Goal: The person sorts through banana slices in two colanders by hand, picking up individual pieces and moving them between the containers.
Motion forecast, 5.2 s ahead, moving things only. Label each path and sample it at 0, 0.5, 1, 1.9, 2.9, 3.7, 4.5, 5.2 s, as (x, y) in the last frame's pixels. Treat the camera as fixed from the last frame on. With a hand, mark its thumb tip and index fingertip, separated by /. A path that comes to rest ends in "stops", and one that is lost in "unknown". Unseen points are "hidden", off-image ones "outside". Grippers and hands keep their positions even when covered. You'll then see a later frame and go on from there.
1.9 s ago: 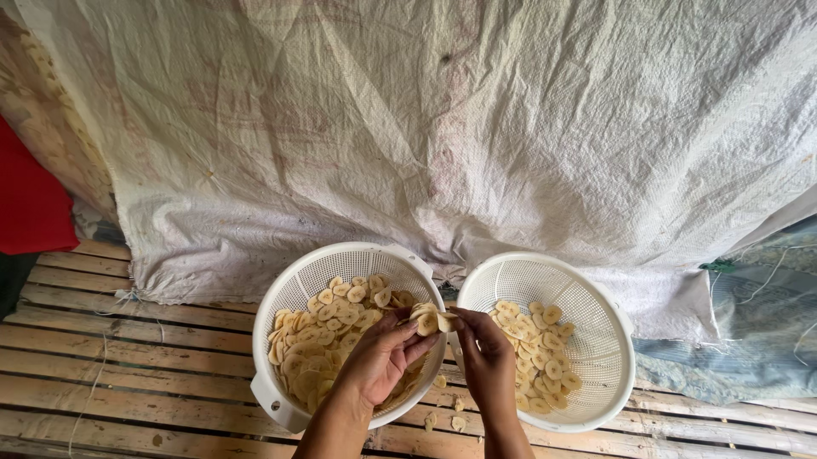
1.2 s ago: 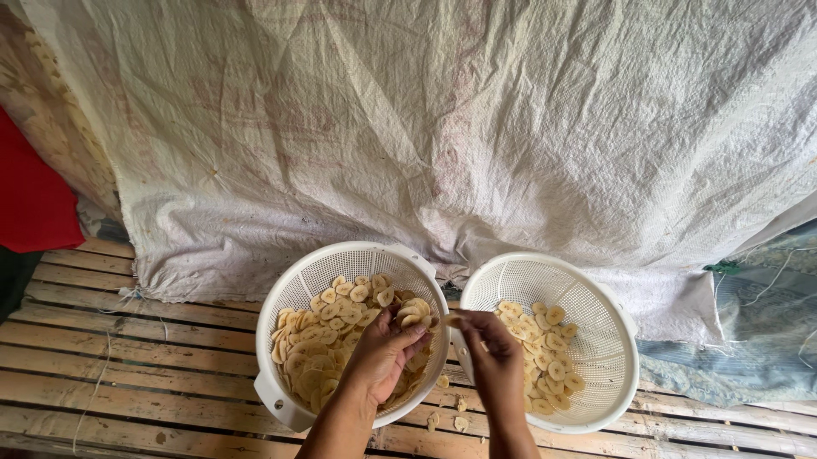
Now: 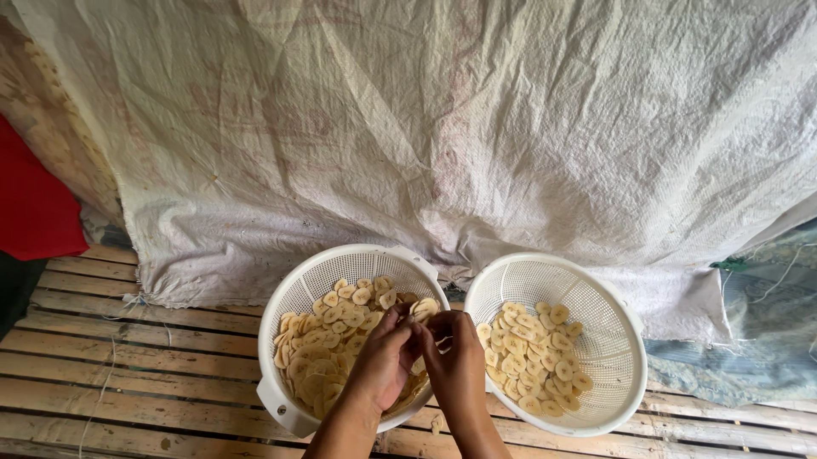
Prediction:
handful of banana slices: (424, 310) (421, 316) (416, 315) (425, 313) (424, 321) (425, 324) (439, 340) (435, 328)
left hand: (412, 319)/(418, 303) (414, 319)/(416, 299) (416, 323)/(413, 299) (414, 322)/(423, 306) (417, 331)/(419, 303) (410, 321)/(423, 308) (431, 335)/(441, 335) (427, 329)/(431, 333)
right hand: (418, 329)/(432, 325) (438, 332)/(436, 321) (441, 332)/(449, 318) (428, 324)/(438, 318) (427, 346)/(429, 332) (434, 349)/(435, 334) (458, 338)/(455, 326) (444, 341)/(440, 327)

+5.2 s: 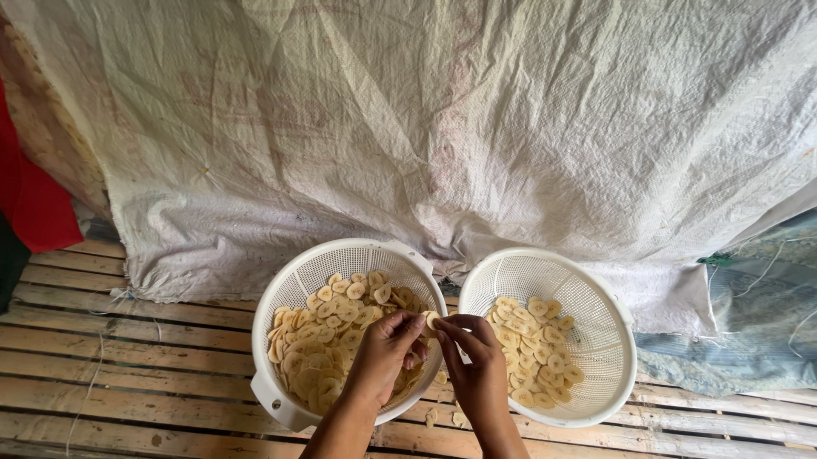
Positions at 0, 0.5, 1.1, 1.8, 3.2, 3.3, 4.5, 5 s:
handful of banana slices: hidden hidden hidden hidden (420, 320) (421, 320) (439, 327) (435, 329)
left hand: (422, 324)/(426, 327) (424, 332)/(428, 329) (398, 300)/(408, 294) (310, 321)/(304, 311) (415, 325)/(421, 312) (416, 326)/(421, 312) (431, 337)/(438, 330) (429, 332)/(436, 328)
right hand: (439, 335)/(435, 322) (496, 317)/(490, 310) (528, 317)/(524, 301) (522, 320)/(516, 307) (498, 314)/(491, 304) (506, 315)/(501, 303) (452, 325)/(451, 315) (458, 331)/(459, 309)

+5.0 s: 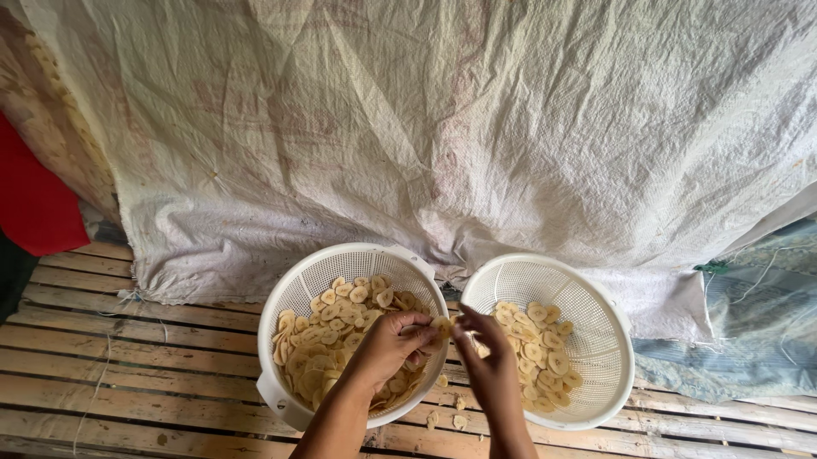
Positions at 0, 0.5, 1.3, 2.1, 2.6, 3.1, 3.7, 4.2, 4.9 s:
handful of banana slices: hidden hidden hidden hidden hidden hidden hidden (325, 302) (409, 324)
left hand: (432, 334)/(438, 330) (430, 337)/(431, 304) (432, 335)/(430, 318) (388, 313)/(397, 296) (302, 318)/(298, 313) (301, 343)/(307, 321) (306, 333)/(308, 328) (323, 296)/(326, 273) (401, 316)/(404, 302)
right hand: (460, 333)/(461, 312) (460, 330)/(463, 310) (450, 339)/(454, 319) (516, 318)/(513, 304) (522, 319)/(519, 306) (516, 321)/(510, 311) (505, 324)/(499, 313) (499, 326)/(496, 315) (429, 305)/(422, 304)

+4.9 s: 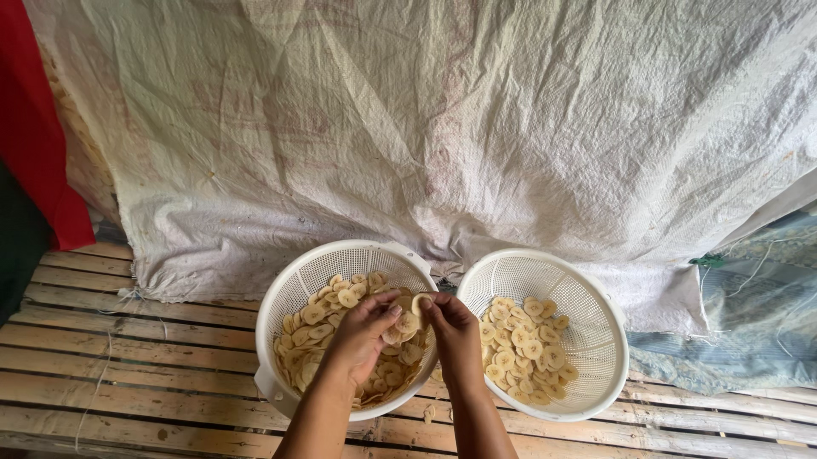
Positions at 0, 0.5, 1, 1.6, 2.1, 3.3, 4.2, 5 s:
left hand: (397, 310)/(401, 297) (403, 315)/(406, 309) (400, 315)/(405, 308) (400, 317)/(402, 310) (401, 319)/(406, 314) (413, 338)/(410, 294) (402, 323)/(406, 290) (405, 327)/(406, 291)
right hand: (425, 300)/(418, 299) (430, 297)/(423, 295) (502, 303)/(506, 284) (495, 307)/(485, 298) (451, 310)/(445, 298) (424, 318)/(424, 307) (431, 318)/(425, 307) (445, 308)/(438, 301)

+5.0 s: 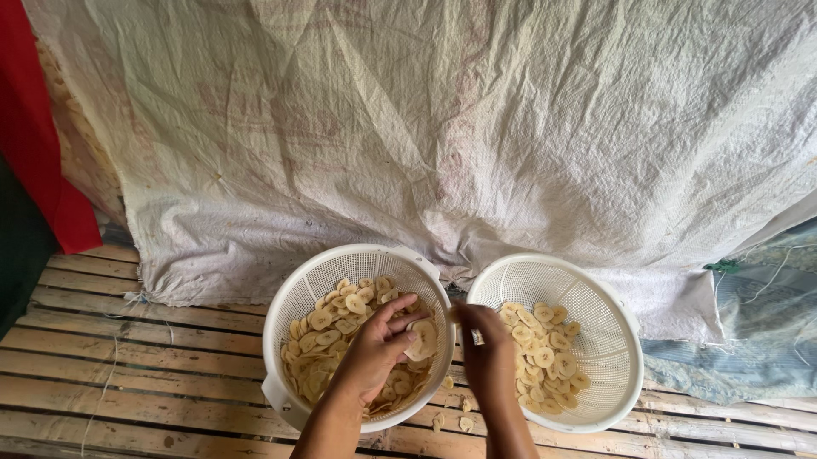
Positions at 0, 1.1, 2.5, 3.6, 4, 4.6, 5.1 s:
handful of banana slices: (420, 339) (407, 319) (419, 329) (420, 338) (415, 331) (409, 318) (416, 322)
left hand: (414, 334)/(414, 298) (398, 322)/(400, 300) (414, 336)/(416, 302) (413, 328)/(419, 315) (410, 327)/(413, 309) (399, 320)/(405, 306) (407, 325)/(410, 314)
right hand: (455, 315)/(447, 308) (487, 311)/(483, 307) (476, 322)/(473, 299) (440, 344)/(430, 333) (509, 320)/(506, 304) (515, 317)/(520, 300) (473, 326)/(467, 314)

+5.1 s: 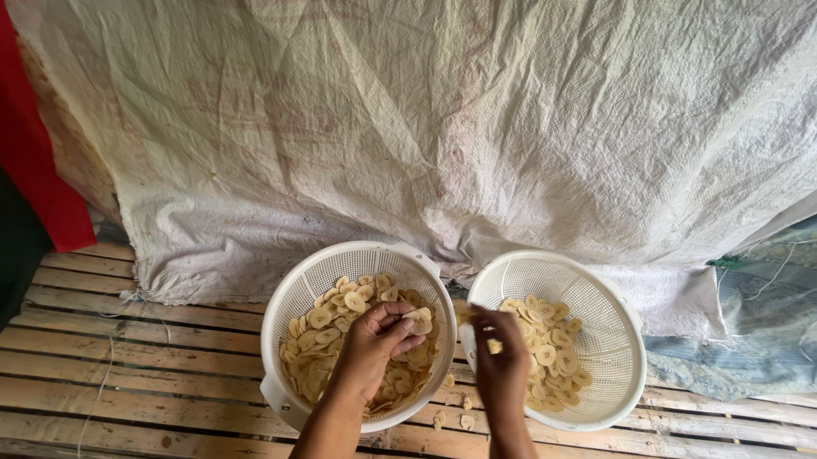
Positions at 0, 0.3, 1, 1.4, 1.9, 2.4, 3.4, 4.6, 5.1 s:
handful of banana slices: (417, 321) (425, 328) (435, 338) (427, 338) (430, 336) (431, 336) (444, 340) hidden hidden
handful of banana slices: hidden hidden hidden hidden hidden hidden hidden (334, 363) (395, 330)
left hand: (409, 324)/(411, 313) (415, 327)/(419, 320) (424, 335)/(428, 327) (427, 336)/(429, 328) (426, 332)/(431, 331) (427, 335)/(430, 332) (435, 341)/(436, 323) (345, 384)/(350, 361) (391, 323)/(388, 305)
right hand: (475, 325)/(470, 312) (464, 325)/(459, 317) (456, 330)/(446, 327) (461, 330)/(456, 323) (440, 341)/(435, 331) (507, 319)/(501, 309) (457, 337)/(455, 317) (508, 326)/(502, 314) (412, 315)/(412, 301)

